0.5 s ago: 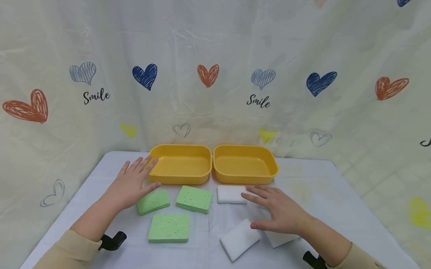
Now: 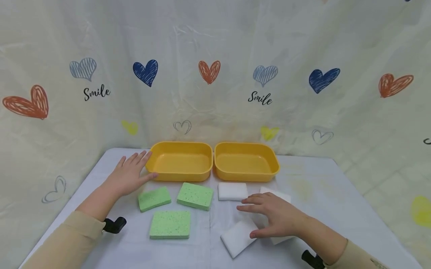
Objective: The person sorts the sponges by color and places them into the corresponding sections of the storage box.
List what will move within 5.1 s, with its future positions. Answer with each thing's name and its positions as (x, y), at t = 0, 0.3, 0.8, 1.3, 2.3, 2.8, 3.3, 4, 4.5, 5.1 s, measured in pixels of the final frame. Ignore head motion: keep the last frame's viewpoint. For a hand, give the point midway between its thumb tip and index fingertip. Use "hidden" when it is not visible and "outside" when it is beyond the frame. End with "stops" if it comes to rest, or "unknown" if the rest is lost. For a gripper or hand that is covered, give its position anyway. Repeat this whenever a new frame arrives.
white sponge: (240, 237) (240, 237) (240, 237) (240, 238) (238, 223) (233, 204) (218, 182) (193, 161) (177, 158) (172, 160)
right hand: (250, 223) (248, 229) (245, 236) (246, 236) (248, 225) (243, 207) (228, 186) (199, 164) (183, 161) (180, 162)

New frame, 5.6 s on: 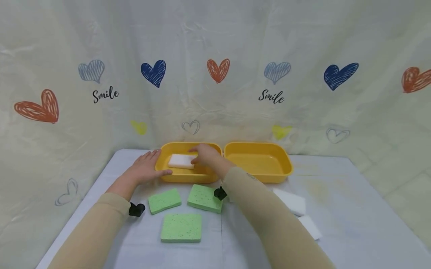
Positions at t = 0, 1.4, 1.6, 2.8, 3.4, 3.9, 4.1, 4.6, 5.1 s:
white sponge: (309, 228) (309, 228) (309, 228) (304, 235) (297, 224) (272, 196) (260, 187) (232, 168) (211, 161)
right hand: (194, 157) (287, 192) (294, 195) (312, 239) (307, 228) (282, 201) (271, 192) (241, 172) (219, 164)

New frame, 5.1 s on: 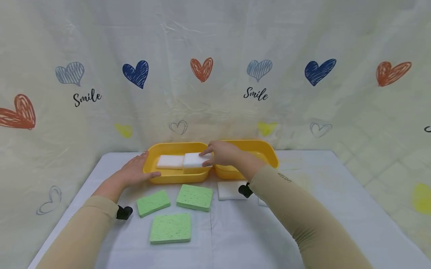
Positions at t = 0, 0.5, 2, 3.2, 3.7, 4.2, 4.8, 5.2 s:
white sponge: (230, 191) (230, 191) (230, 191) (230, 191) (232, 190) (232, 188) (228, 184) (213, 168)
right hand: (206, 163) (203, 165) (210, 162) (249, 193) (246, 194) (246, 192) (242, 186) (225, 172)

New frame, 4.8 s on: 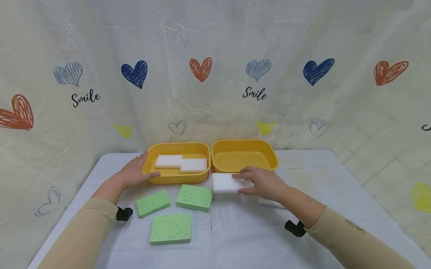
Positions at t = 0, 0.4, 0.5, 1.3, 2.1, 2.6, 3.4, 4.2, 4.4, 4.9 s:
white sponge: (228, 183) (213, 168) (208, 164) (173, 159) (167, 160) stops
right hand: (242, 186) (225, 171) (220, 168) (184, 162) (178, 162) (182, 155) (218, 166) (274, 189) (282, 192) (289, 203)

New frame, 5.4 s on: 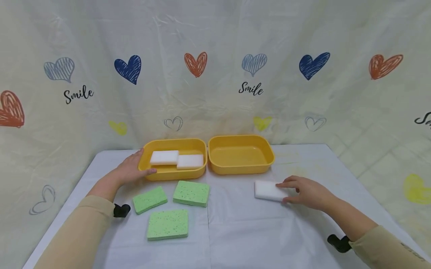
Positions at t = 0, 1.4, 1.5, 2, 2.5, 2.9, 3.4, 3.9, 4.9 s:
white sponge: (271, 191) (214, 157) (210, 156) (192, 157) (190, 159) stops
right hand: (286, 196) (228, 162) (223, 161) (205, 160) (201, 161) (200, 159) (205, 155) (230, 152) (273, 150)

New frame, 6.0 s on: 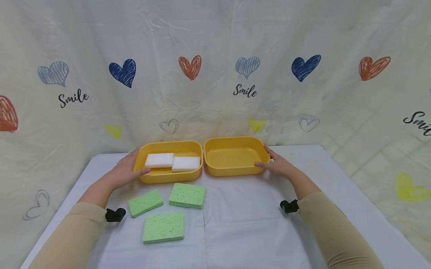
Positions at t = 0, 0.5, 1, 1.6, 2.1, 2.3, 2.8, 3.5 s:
left hand: (150, 159) (156, 167) (172, 186) (183, 198) (186, 198) (185, 198) (184, 199) (185, 194)

